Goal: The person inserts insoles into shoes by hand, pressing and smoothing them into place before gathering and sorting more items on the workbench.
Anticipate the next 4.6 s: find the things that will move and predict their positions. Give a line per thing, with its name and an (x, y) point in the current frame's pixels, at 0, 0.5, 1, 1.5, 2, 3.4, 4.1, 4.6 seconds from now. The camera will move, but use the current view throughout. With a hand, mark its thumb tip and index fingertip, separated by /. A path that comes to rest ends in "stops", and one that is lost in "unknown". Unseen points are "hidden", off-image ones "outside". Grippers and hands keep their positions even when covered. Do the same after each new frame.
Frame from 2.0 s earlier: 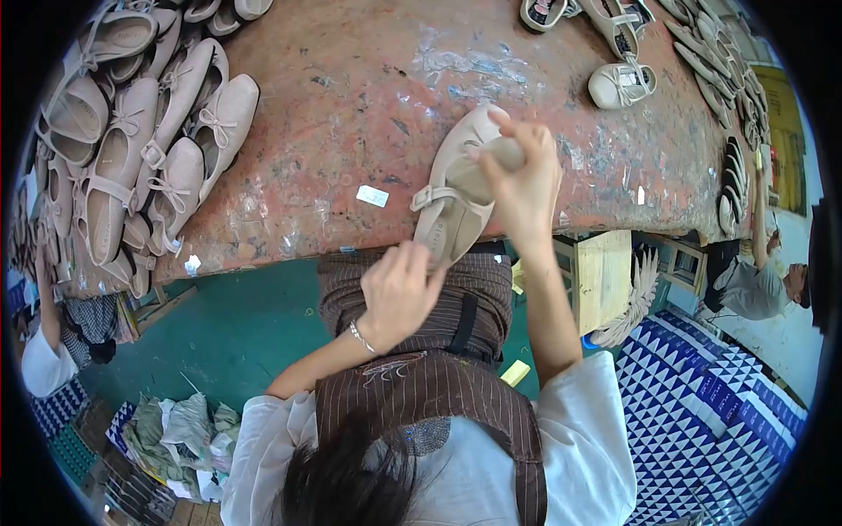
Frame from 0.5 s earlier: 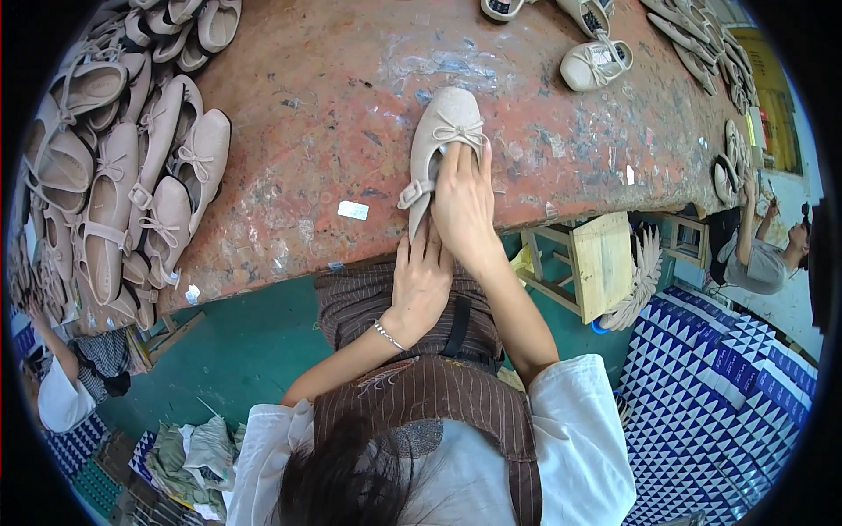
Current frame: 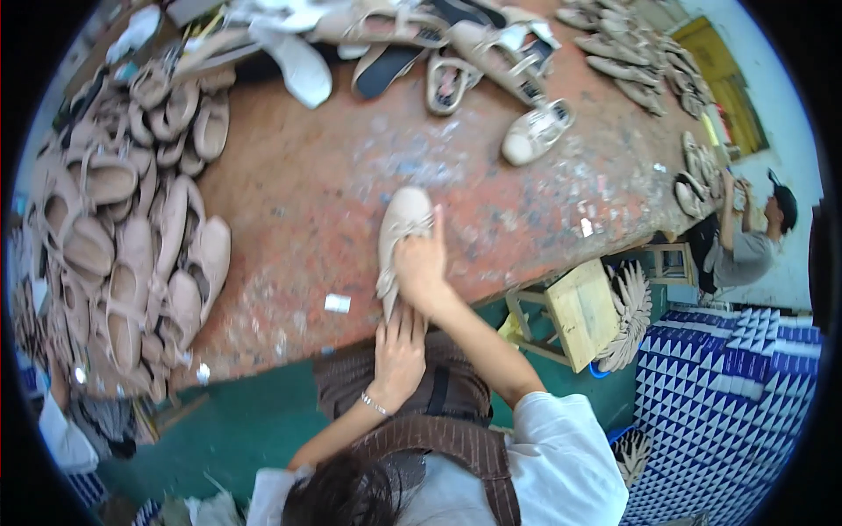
beige bow shoe: (404, 243) (193, 161) hidden hidden hidden hidden hidden hidden
beige bow shoe: (537, 131) (537, 131) (537, 131) (537, 131) (537, 131) (537, 131) (358, 254) (345, 300)
beige bow shoe: (497, 59) (497, 59) (482, 71) (481, 138) stops
beige shoe with black sole: hidden (530, 59) (530, 59) (530, 59) (530, 59) (537, 97) (551, 139) (551, 139)
left hand: (417, 340)/(413, 311) (197, 274)/(178, 250) unknown
right hand: (401, 249)/(403, 241) (512, 113)/(531, 95) (496, 125)/(498, 120) (485, 40)/(492, 30) (459, 32)/(472, 18) (503, 95)/(496, 76) (552, 219)/(563, 187) (544, 173)/(545, 161)

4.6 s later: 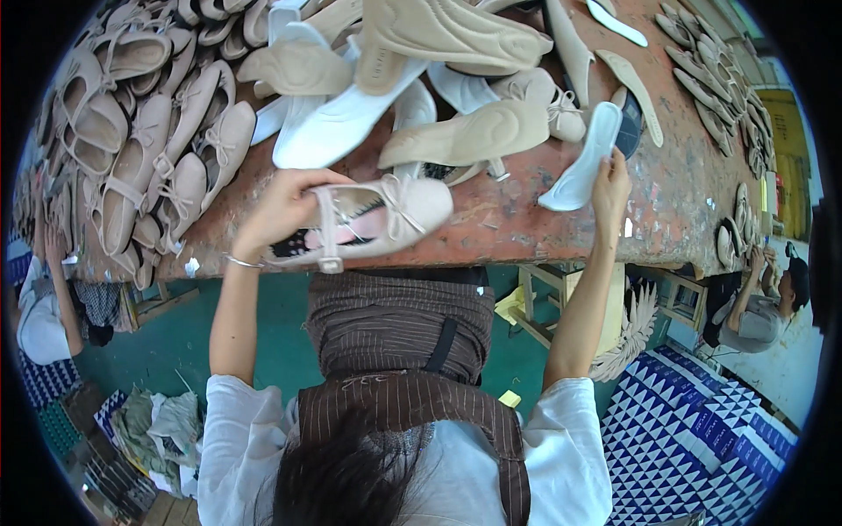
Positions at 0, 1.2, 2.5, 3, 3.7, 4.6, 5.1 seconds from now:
beige bow shoe: (362, 221) (375, 226) (375, 220) (405, 213) (410, 186) (405, 184) hidden
beige and white insole: (583, 160) (460, 241) (397, 214) (403, 201) (398, 195) (404, 194) hidden
beige and white insole: hidden (484, 120) (484, 120) (484, 120) (484, 120) (484, 120) (502, 123)
left hand: (318, 198)/(349, 183) (323, 224)/(304, 196) (321, 220)/(322, 224) (424, 293)/(418, 267) (421, 293)/(421, 264) (406, 270)/(402, 254) unknown
right hand: (605, 157)/(609, 147) (448, 258)/(435, 238) (402, 245)/(390, 230) (397, 169)/(433, 125) (413, 206)/(405, 177) (452, 209)/(420, 186) (516, 173)/(520, 160)

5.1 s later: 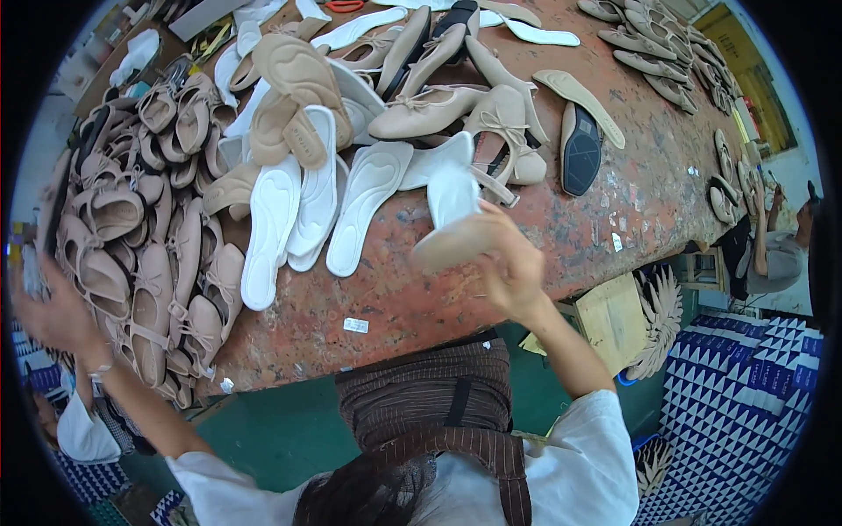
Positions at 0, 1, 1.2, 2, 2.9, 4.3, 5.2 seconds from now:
beige bow shoe: (497, 134) (372, 324) (366, 329) (367, 328) (405, 290) (412, 269) hidden
beige and white insole: (454, 210) (440, 320) (393, 324) (380, 325) (410, 318) hidden hidden
left hand: (71, 237)/(45, 235) (332, 343)/(306, 325) (349, 349)/(311, 320) (324, 326)/(321, 325) (413, 368)/(399, 363) (432, 361)/(428, 336) (92, 205)/(81, 178)
right hand: (480, 252)/(479, 240) (417, 337)/(397, 327) (378, 344)/(369, 338) (366, 351)/(344, 334) (425, 319)/(417, 303) (411, 274)/(409, 254) (380, 227)/(374, 223)

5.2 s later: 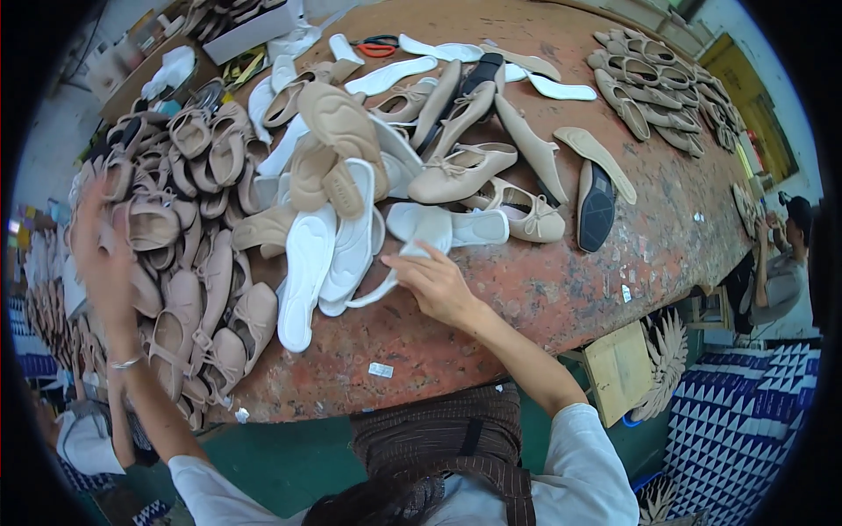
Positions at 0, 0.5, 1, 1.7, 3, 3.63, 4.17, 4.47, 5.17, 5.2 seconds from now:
beige bow shoe: (460, 172) (458, 255) (406, 370) (404, 370) (406, 341) (418, 313) (427, 311) stops
beige and white insole: (408, 256) (565, 331) (482, 355) (419, 366) (405, 335) (406, 337) (425, 340) (417, 341) (428, 323) (428, 323)
left hand: (122, 222)/(112, 192) (471, 273)/(488, 219) (415, 389)/(399, 358) (385, 395)/(344, 360) (372, 382)/(364, 380) (449, 394)/(445, 368) (452, 390)/(445, 361) stops
right hand: (410, 279)/(405, 275) (588, 307)/(551, 295) (512, 371)/(502, 348) (415, 383)/(404, 375) (431, 340)/(424, 320) (425, 347)/(409, 314) (434, 349)/(416, 324) (428, 339)/(417, 311) (426, 347)/(432, 313) (426, 348)/(431, 313)

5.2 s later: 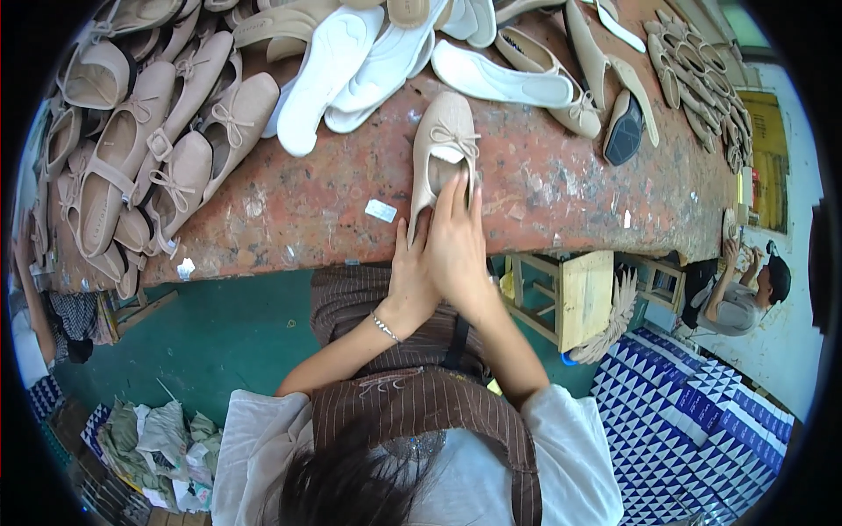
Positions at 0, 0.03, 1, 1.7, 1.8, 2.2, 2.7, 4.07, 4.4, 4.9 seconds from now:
beige bow shoe: (553, 82) (553, 82) (553, 82) (497, 147) (436, 189) (399, 203) (387, 206) (442, 158) stops
beige and white insole: (501, 78) (501, 78) (487, 80) (606, 237) (582, 233) (457, 202) (412, 202) (448, 184) (435, 173) (437, 170)
right hand: (438, 197)/(456, 159) (438, 198)/(454, 159) (486, 99)/(494, 104) (590, 233)/(591, 212) (573, 226)/(568, 200) (431, 224)/(417, 212) (384, 222)/(371, 219) (445, 203)/(440, 165) (441, 189)/(442, 154) (442, 193)/(446, 153)

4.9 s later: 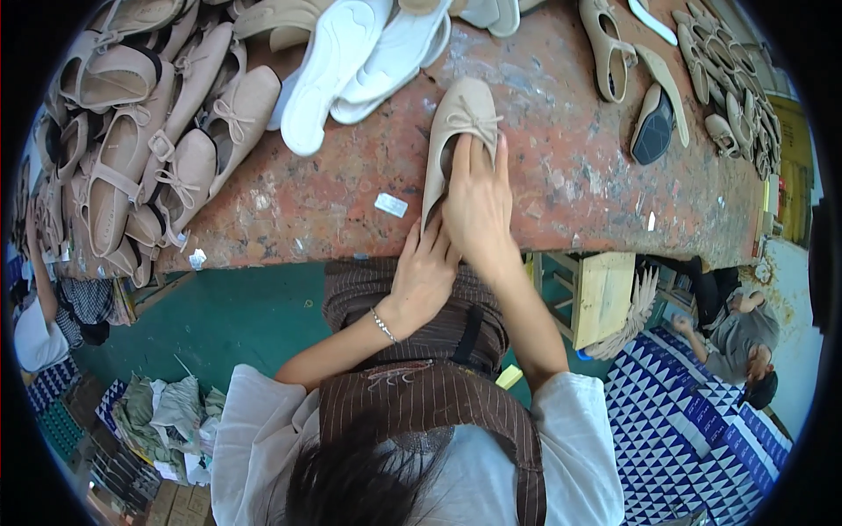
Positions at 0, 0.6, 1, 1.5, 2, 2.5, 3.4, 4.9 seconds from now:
beige bow shoe: (460, 147) (368, 137) hidden hidden hidden hidden hidden hidden
beige bow shoe: outside outside outside outside outside (512, 190) (407, 210) (476, 168)
beige and white insole: hidden outside outside (618, 91) (616, 179) (654, 222) (428, 216) (483, 177)
left hand: (450, 262)/(456, 229) (275, 240)/(267, 228) unknown
right hand: (457, 187)/(462, 145) (549, 40)/(541, 28) outside/(484, 1) (654, 119)/(647, 99) (639, 175)/(594, 130) (657, 227)/(629, 191) (409, 228)/(399, 212) (471, 202)/(472, 168)

